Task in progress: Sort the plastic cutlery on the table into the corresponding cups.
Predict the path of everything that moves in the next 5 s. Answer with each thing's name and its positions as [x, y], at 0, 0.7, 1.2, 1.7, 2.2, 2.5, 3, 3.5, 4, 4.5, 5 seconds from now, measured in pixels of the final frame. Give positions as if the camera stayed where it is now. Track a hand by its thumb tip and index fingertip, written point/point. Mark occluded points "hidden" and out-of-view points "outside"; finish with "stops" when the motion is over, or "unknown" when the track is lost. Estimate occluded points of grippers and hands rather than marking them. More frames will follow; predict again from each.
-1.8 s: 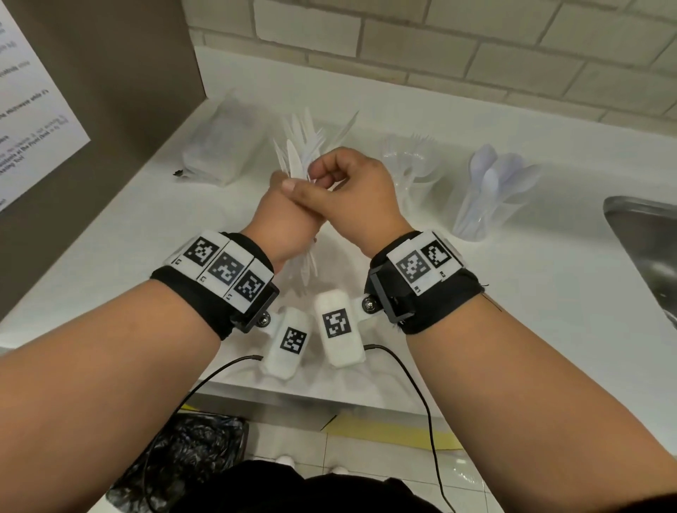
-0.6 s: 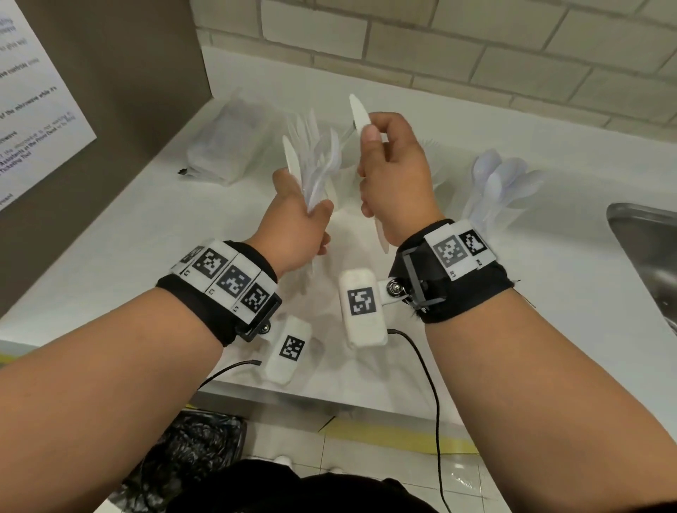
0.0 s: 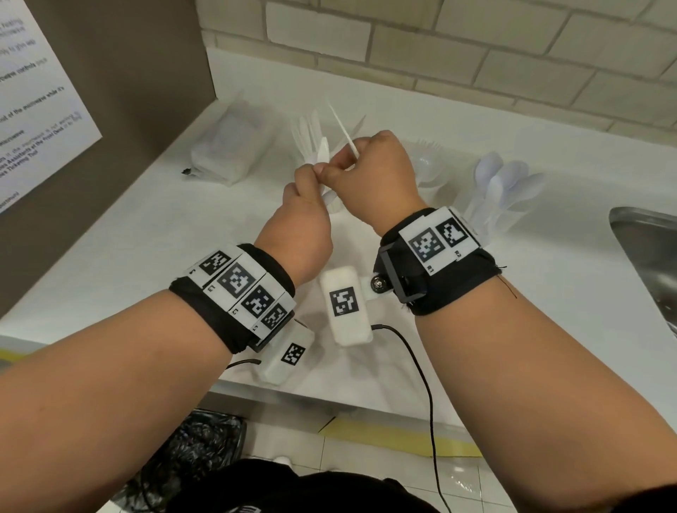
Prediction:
small bunch of white plastic cutlery: [326, 199] [305, 199] [277, 207] [296, 204] [341, 213] [343, 226] [349, 227] [340, 206] [337, 228] [339, 225] [360, 214]
pair of white plastic knives: [348, 140] [416, 102] [385, 54] hidden hidden hidden hidden hidden hidden hidden hidden
few white plastic forks: hidden hidden hidden hidden hidden [438, 156] [411, 152] [383, 182] [494, 89] [456, 128] hidden
left hand: [315, 216]/[312, 174] [317, 191]/[338, 187] [292, 199]/[306, 198] [309, 195]/[324, 197] [357, 211]/[371, 217] [359, 220]/[374, 226] [361, 223]/[373, 229] [353, 206]/[338, 202] [344, 203]/[364, 218] [347, 200]/[364, 217] [377, 185]/[383, 216]
right hand: [315, 162]/[336, 172] [428, 79]/[418, 73] [367, 54]/[362, 57] [350, 90]/[353, 80] [352, 171]/[355, 187] [463, 119]/[450, 127] [417, 135]/[412, 136] [354, 168]/[362, 183] [491, 85]/[500, 53] [414, 129]/[441, 111] [399, 130]/[400, 151]

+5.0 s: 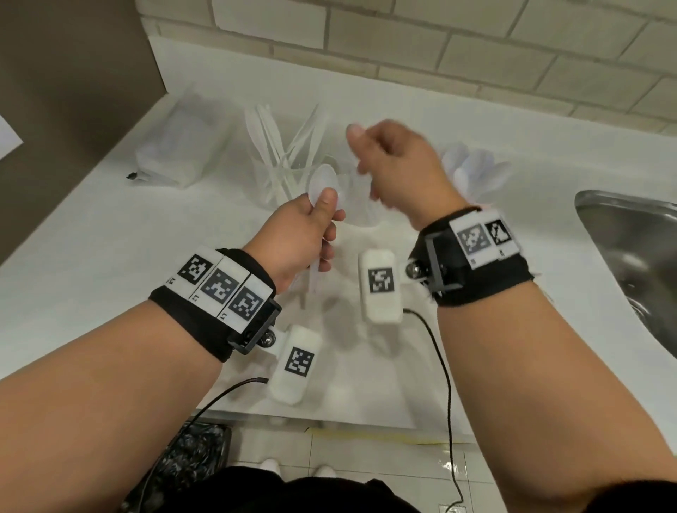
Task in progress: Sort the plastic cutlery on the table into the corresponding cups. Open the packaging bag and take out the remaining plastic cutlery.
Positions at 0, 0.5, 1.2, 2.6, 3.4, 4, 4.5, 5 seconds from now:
small bunch of white plastic cutlery: [318, 217] [372, 221] [384, 253] [544, 117] hidden hidden hidden hidden
translucent bag with black zipper: [183, 141] [183, 141] [183, 141] [183, 141] [183, 141] hidden hidden [280, 278]
left hand: [333, 185]/[343, 217] [384, 210]/[379, 251] [384, 209]/[408, 253] [374, 297]/[371, 292] unknown
right hand: [352, 125]/[356, 147] [361, 189]/[369, 199] [402, 179]/[395, 185] [606, 66]/[589, 61] unknown

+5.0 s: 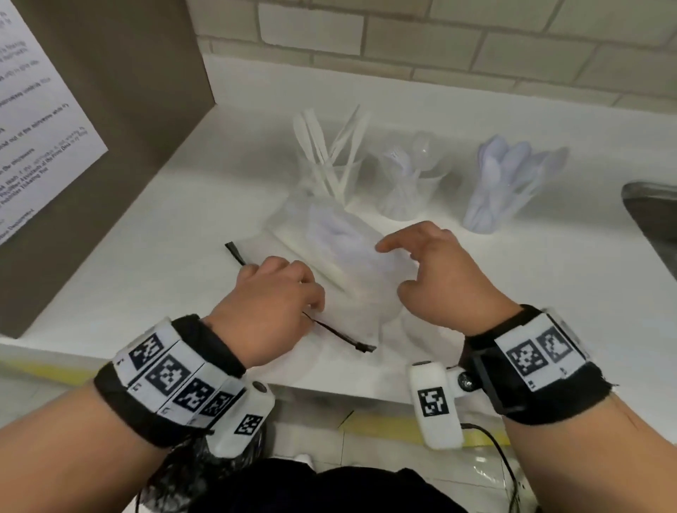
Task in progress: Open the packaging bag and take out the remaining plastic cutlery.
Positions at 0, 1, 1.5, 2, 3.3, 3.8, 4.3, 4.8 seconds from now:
translucent bag with black zipper: [330, 264] [331, 245] [338, 224] [331, 233] [301, 238] [278, 227] [271, 232] [267, 269]
left hand: [318, 306]/[331, 296] [320, 242]/[320, 248] [329, 201]/[319, 204] [296, 207]/[307, 203] [257, 241]/[279, 210] [239, 251]/[260, 190] [245, 225]/[243, 193] [235, 271]/[256, 251]
right hand: [406, 284]/[372, 240] [401, 237]/[407, 211] [385, 186]/[381, 180] [407, 159]/[406, 153] [351, 220]/[326, 213] [330, 230]/[288, 217] [323, 218]/[291, 204] [317, 264]/[265, 240]

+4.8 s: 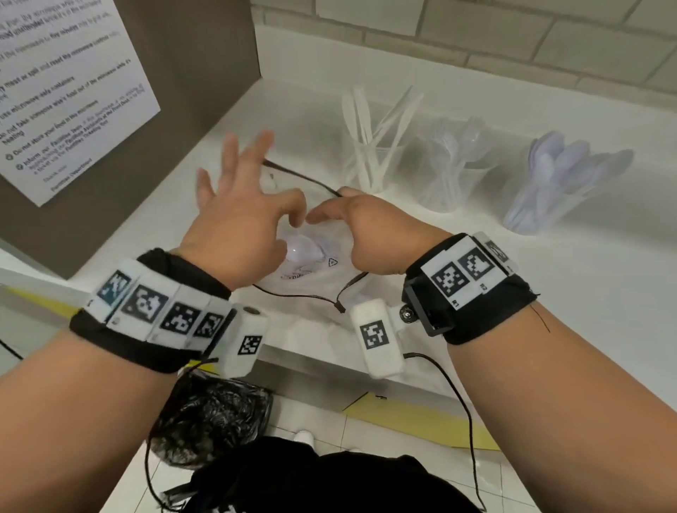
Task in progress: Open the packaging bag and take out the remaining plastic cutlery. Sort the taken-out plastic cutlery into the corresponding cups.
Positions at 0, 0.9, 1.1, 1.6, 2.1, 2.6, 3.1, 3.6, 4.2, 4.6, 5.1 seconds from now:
translucent bag with black zipper: [307, 241] [317, 237] [312, 256] [308, 260] [305, 257] [291, 250] [262, 216] [196, 183] stops
large bunch of mixed plastic cutlery: hidden [308, 251] [308, 251] [302, 255] [299, 252] [302, 233] [397, 84] [367, 193] [349, 232] [415, 132] [374, 184]
left hand: [274, 240]/[298, 222] [301, 269]/[279, 204] [305, 289]/[282, 224] [299, 279]/[277, 231] [299, 285]/[277, 227] [281, 272]/[271, 221] [243, 234]/[215, 194] [258, 158]/[249, 129] [373, 210]/[360, 176] [320, 171]/[376, 208] [371, 168]/[396, 191]
right hand: [356, 242]/[306, 213] [349, 235]/[337, 210] [319, 265]/[320, 258] [318, 282]/[326, 270] [314, 280]/[325, 266] [311, 259]/[306, 242] [363, 89]/[358, 94] [346, 188]/[340, 193] [307, 262]/[304, 243] [356, 154]/[366, 138] [323, 225]/[328, 222]

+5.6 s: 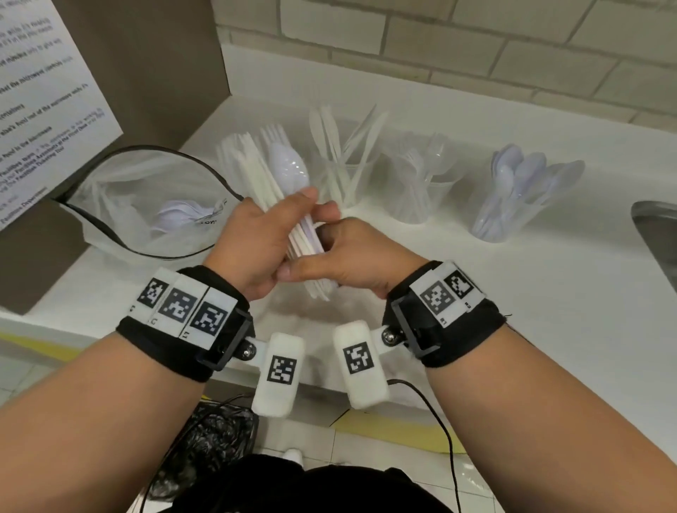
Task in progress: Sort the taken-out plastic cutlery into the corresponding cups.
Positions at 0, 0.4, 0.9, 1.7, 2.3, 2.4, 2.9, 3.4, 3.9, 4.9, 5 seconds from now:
large bunch of mixed plastic cutlery: [288, 209] [293, 227] [307, 231] [311, 235] [312, 234] [316, 233] [312, 228] [304, 225] [303, 225] [269, 243] [271, 250]
bunch of white plastic knives: hidden hidden hidden [359, 239] [378, 220] [365, 227] [345, 243] [344, 244] [346, 251] [399, 88] [401, 44]
left hand: [316, 192]/[325, 208] [328, 229]/[338, 218] [350, 240]/[352, 210] [348, 217]/[349, 220] [336, 218]/[344, 218] [343, 222]/[355, 221] [338, 214]/[357, 222] [345, 223]/[350, 213] [349, 232]/[354, 220] [304, 220]/[299, 241] [305, 225]/[297, 247]
right hand: [278, 278]/[288, 261] [280, 203]/[308, 199] [309, 206]/[317, 192] [330, 191]/[337, 218] [386, 176]/[376, 175] [363, 180]/[353, 190] [346, 196]/[335, 204] [346, 198]/[331, 199] [334, 204]/[325, 206] [414, 54]/[414, 46] [425, 6]/outside

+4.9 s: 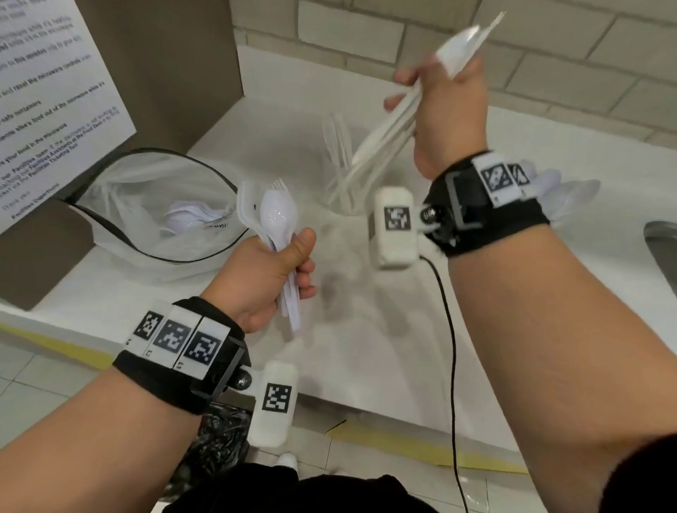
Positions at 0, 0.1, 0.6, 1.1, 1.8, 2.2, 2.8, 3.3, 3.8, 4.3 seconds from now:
large bunch of mixed plastic cutlery: [279, 251] [280, 257] [268, 256] [296, 254] [347, 267] [352, 264] [345, 267] [338, 259] [340, 255] [388, 286]
bunch of white plastic knives: [418, 100] [422, 56] hidden hidden hidden hidden hidden hidden hidden hidden
bunch of white plastic forks: hidden hidden hidden hidden [390, 228] [390, 221] [468, 178] [489, 142] hidden hidden
left hand: [315, 229]/[309, 250] [316, 235]/[306, 255] [303, 240]/[284, 259] [328, 236]/[319, 257] [382, 270]/[418, 281] [375, 254]/[393, 270] [370, 256]/[387, 261] [372, 232]/[363, 263] [375, 232]/[367, 259] [405, 308]/[423, 304]
right hand: [435, 67]/[436, 59] [449, 19]/[456, 4] [356, 100]/[384, 66] [355, 113]/[349, 106] [349, 202]/[338, 228] [381, 200]/[364, 213] [481, 130]/[478, 131] [468, 127]/[479, 127] [462, 131]/[458, 124] [399, 257]/[392, 240]

